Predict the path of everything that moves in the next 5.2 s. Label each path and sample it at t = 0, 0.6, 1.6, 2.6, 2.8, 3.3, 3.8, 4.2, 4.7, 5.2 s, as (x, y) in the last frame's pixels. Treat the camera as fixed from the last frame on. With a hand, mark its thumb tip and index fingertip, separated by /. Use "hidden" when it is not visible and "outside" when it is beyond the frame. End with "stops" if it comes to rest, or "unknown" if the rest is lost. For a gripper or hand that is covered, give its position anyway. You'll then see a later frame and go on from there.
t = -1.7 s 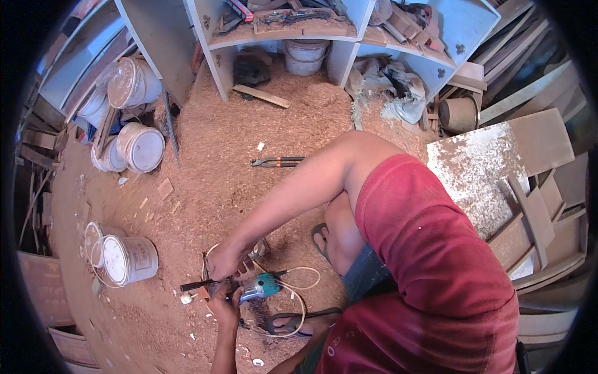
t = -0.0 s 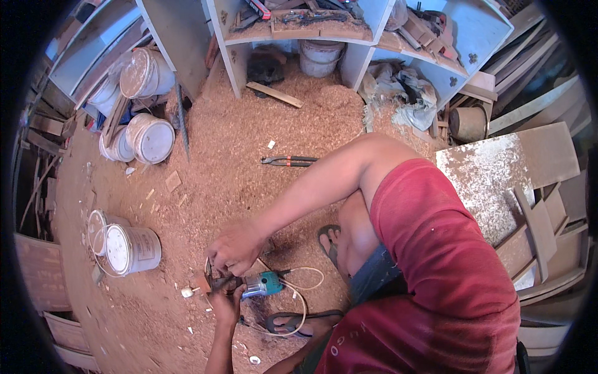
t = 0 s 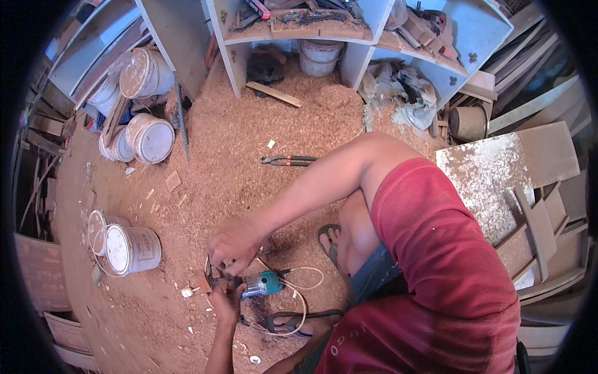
black Y-shaped socket wrench: (222, 278) (231, 268) (234, 283) (232, 269) (231, 267) (227, 268) (229, 272) (227, 270) (229, 273) (232, 274)
right hand: (232, 274)/(224, 265) (243, 276)/(234, 277) (242, 280)/(232, 276) (233, 279)/(237, 264) (247, 277)/(239, 277) (243, 275)/(239, 259) (248, 275)/(230, 284) (235, 273)/(243, 251) (250, 275)/(240, 279) (243, 276)/(244, 261)

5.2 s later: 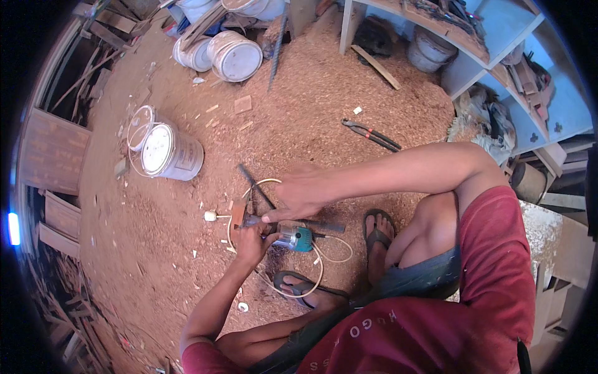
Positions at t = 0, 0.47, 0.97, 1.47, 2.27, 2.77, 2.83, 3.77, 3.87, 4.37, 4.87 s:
right hand: (289, 222)/(296, 208) (292, 223)/(284, 222) (290, 210)/(299, 190) (284, 227)/(283, 208) (271, 209)/(272, 196) (283, 223)/(282, 212) (285, 221)/(278, 213) (286, 216)/(277, 210) (288, 215)/(278, 213) (279, 213)/(286, 188) (283, 220)/(274, 216)

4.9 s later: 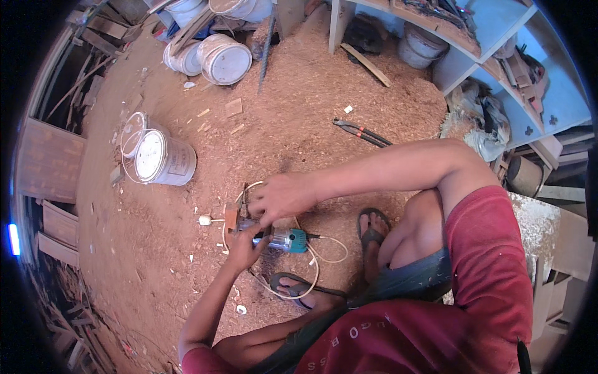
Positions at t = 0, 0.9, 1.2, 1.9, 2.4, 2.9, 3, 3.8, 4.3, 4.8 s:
black Y-shaped socket wrench: (267, 223) (260, 219) (269, 219) (273, 218) (269, 210) (273, 213) (267, 214) (270, 214) (271, 218) (277, 214)
right hand: (274, 223)/(265, 220) (278, 225)/(268, 225) (278, 218)/(274, 210) (279, 225)/(277, 219) (273, 223)/(264, 212) (276, 228)/(273, 216) (276, 226)/(272, 219) (279, 222)/(264, 215) (270, 214)/(261, 209) (267, 216)/(249, 193)

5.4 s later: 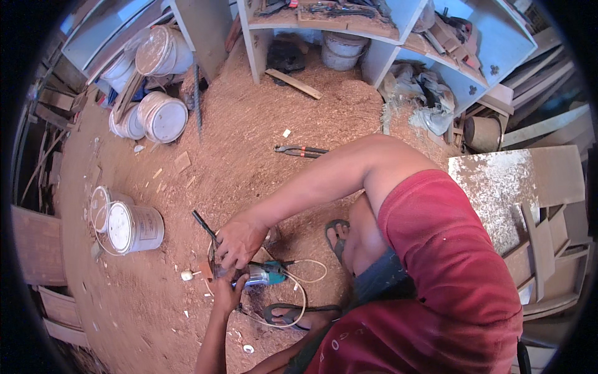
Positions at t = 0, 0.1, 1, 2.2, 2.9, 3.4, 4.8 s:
black Y-shaped socket wrench: (229, 252) (229, 252) (233, 258) (240, 253) (239, 255) (242, 251) (244, 252)
right hand: (244, 263)/(240, 261) (243, 259)/(239, 256) (241, 262)/(230, 257) (237, 257)/(253, 250) (240, 241)/(230, 236) (254, 251)/(249, 240) (254, 255)/(245, 255)

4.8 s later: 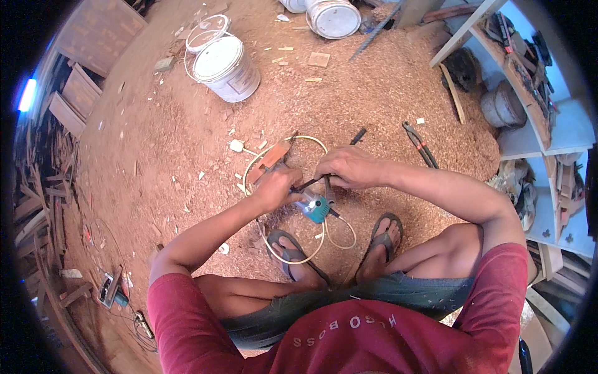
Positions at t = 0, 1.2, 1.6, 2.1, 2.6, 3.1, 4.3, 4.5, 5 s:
black Y-shaped socket wrench: (326, 174) (412, 128) (401, 178) (404, 182) stops
long silver bolt: hidden (286, 158) hidden hidden hidden hidden (408, 67) stops
left hand: (300, 198)/(295, 184) (286, 162)/(283, 161) (325, 186)/(329, 176) (371, 171)/(373, 140) (346, 180)/(347, 161) (327, 185)/(329, 168) (396, 86)/(394, 71) (390, 83)/(391, 75) (382, 74)/(390, 85)
right hand: (329, 183)/(321, 176) (401, 129)/(400, 133) (402, 176)/(406, 174) (451, 114)/(451, 114) (524, 53)/(528, 50) (530, 91)/(528, 85) (427, 56)/(413, 45) stops

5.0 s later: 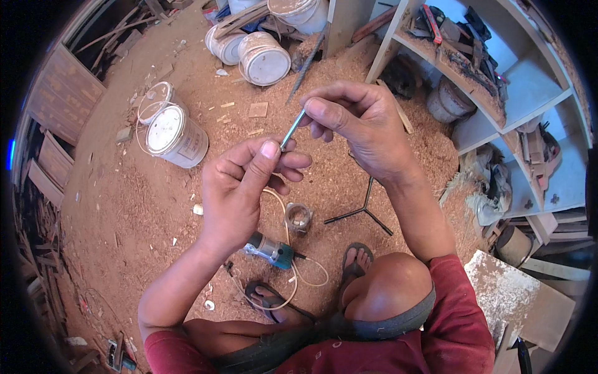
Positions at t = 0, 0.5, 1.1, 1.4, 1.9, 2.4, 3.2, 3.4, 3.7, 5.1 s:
long silver bolt: (293, 129) (288, 124) (288, 130) (290, 141) (287, 154) (282, 158) (249, 155) (251, 153) (252, 152) (264, 151)
left hand: (269, 144)/(289, 145) (263, 143)/(295, 150) (263, 149)/(299, 164) (267, 155)/(293, 175) (256, 159)/(286, 184) (256, 160)/(274, 189) (209, 136)/(219, 183) (212, 134)/(223, 180) (214, 134)/(227, 175) (222, 138)/(249, 136)
right hand: (309, 109)/(300, 102) (288, 133)/(280, 131) (285, 140)/(281, 143) (288, 135)/(288, 142) (295, 129)/(290, 140) (295, 131)/(292, 137) (280, 152)/(276, 167) (282, 147)/(277, 167) (284, 148)/(276, 168) (288, 144)/(287, 180)

